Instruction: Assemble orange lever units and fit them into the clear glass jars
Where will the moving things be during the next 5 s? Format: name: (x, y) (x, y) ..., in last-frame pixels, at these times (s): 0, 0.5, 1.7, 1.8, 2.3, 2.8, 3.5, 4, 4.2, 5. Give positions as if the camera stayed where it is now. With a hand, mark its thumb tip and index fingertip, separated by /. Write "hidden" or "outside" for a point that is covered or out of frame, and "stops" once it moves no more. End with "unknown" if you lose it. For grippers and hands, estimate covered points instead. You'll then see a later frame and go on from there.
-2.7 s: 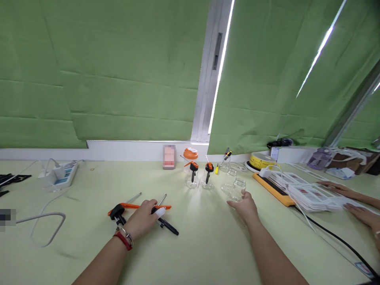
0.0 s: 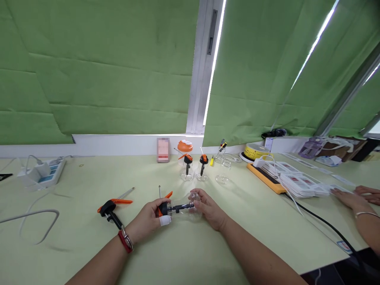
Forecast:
right hand: (195, 202)/(192, 193) (195, 208)/(192, 192) (196, 196)/(189, 201) (196, 195)/(189, 201) (197, 204)/(188, 197) (197, 197)/(189, 201) (197, 203)/(191, 190) (196, 198)/(189, 198) (197, 196)/(190, 201) (197, 209)/(190, 189)

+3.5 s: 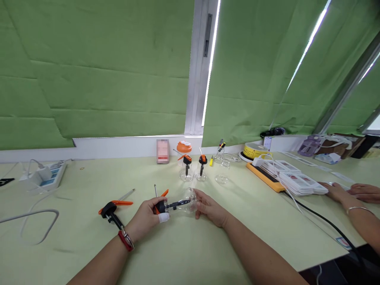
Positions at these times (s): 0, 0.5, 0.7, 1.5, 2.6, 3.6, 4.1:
right hand: (196, 203)/(190, 190) (195, 198)/(189, 198) (196, 196)/(189, 201) (196, 209)/(190, 189) (195, 204)/(188, 192) (195, 197)/(188, 200) (195, 207)/(188, 194)

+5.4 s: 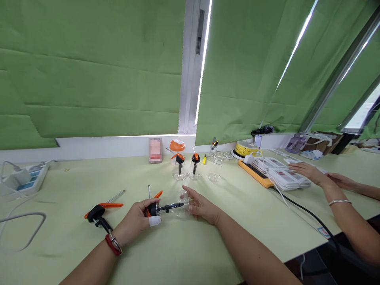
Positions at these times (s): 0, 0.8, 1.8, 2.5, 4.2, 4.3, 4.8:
orange and black lever unit: (156, 209) (155, 209) (161, 204) (196, 174) (204, 164) stops
orange and black lever unit: (97, 214) (97, 214) (97, 214) (97, 214) (139, 207) stops
clear glass jar: (176, 207) (176, 208) (180, 206) (196, 184) (201, 175) stops
clear glass jar: (216, 170) (216, 170) (216, 170) (216, 170) (225, 171) (218, 174) (184, 188)
left hand: (162, 218)/(162, 201) (162, 219)/(162, 203) (164, 218)/(156, 186) (121, 192)/(115, 182) (143, 216)/(144, 200) (144, 215)/(144, 198) (145, 215)/(146, 201)
right hand: (188, 208)/(182, 189) (186, 204)/(180, 195) (180, 225)/(180, 190) (191, 194)/(203, 182) (218, 171)/(232, 171) unknown

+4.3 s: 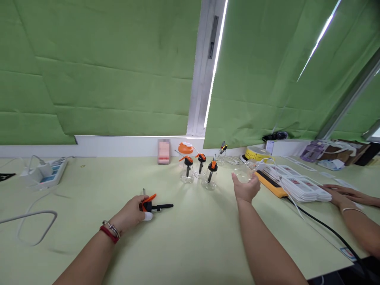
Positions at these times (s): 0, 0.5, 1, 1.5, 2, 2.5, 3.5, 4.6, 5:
orange and black lever unit: (149, 206) (150, 205) (151, 200) (157, 204) (165, 207) stops
clear glass jar: (227, 178) (193, 190) (197, 190) (195, 203) (185, 208) (185, 207) (184, 205) (186, 207) (186, 208)
left hand: (152, 215)/(152, 197) (153, 214)/(154, 200) (155, 206)/(154, 194) (159, 212)/(160, 197) (166, 217)/(168, 200) (168, 213)/(169, 200) stops

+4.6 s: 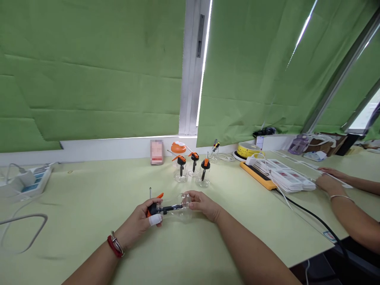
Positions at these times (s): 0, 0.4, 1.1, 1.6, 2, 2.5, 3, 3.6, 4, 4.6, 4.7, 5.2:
right hand: (188, 206)/(182, 197) (188, 195)/(183, 202) (187, 195)/(183, 205) (187, 211)/(181, 194) unknown

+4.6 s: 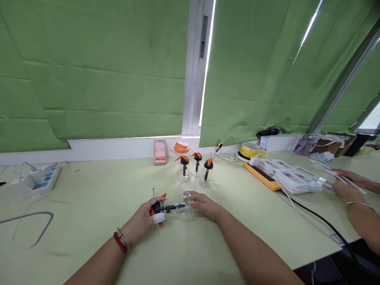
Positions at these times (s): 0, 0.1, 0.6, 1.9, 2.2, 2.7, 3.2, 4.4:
right hand: (191, 203)/(184, 201) (191, 199)/(183, 202) (192, 214)/(185, 189) (191, 215)/(185, 191) (191, 211)/(184, 197) (191, 200)/(182, 197) (191, 218)/(184, 195) (191, 219)/(185, 194)

